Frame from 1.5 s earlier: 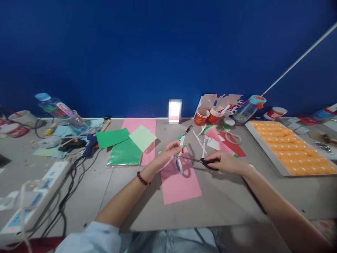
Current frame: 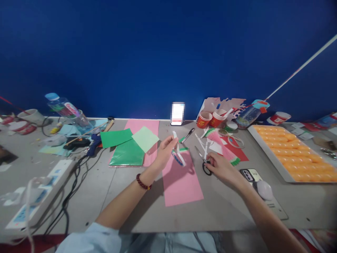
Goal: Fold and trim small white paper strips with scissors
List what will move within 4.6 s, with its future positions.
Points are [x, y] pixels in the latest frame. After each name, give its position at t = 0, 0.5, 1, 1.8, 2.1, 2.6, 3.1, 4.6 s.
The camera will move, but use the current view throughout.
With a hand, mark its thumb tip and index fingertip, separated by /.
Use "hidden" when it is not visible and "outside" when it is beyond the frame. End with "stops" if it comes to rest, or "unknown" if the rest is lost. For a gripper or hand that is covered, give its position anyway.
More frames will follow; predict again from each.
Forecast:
white double-sided tape roll: [179, 158] [180, 154] [180, 156] [183, 156] [184, 151] [186, 147] [188, 142] [188, 142]
pale green and white paper strip: [175, 137] [169, 135] [165, 138] [160, 129] [165, 131] [171, 125] [172, 167] [169, 161]
left hand: [178, 138]/[175, 147] [173, 135]/[172, 144] [169, 137]/[169, 144] [160, 126]/[162, 135] [167, 130]/[167, 136] [180, 143]/[181, 141] [179, 148]/[189, 148] [179, 152]/[182, 142]
right hand: [205, 163]/[207, 162] [178, 147]/[177, 147] [177, 145]/[180, 148] [182, 145]/[185, 143] [183, 143]/[185, 143] [179, 141]/[179, 139] [188, 136]/[185, 140] [188, 139]/[188, 142]

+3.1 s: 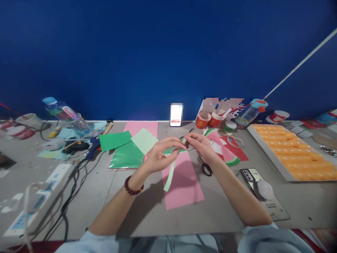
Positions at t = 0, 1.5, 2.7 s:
pale green and white paper strip: [172, 169] [169, 163] [173, 150]
left hand: [178, 150]/[187, 150] [178, 154]/[181, 143] [182, 149]/[182, 151]
right hand: [187, 138]/[184, 141] [187, 141]/[187, 144] [203, 159]/[201, 161]

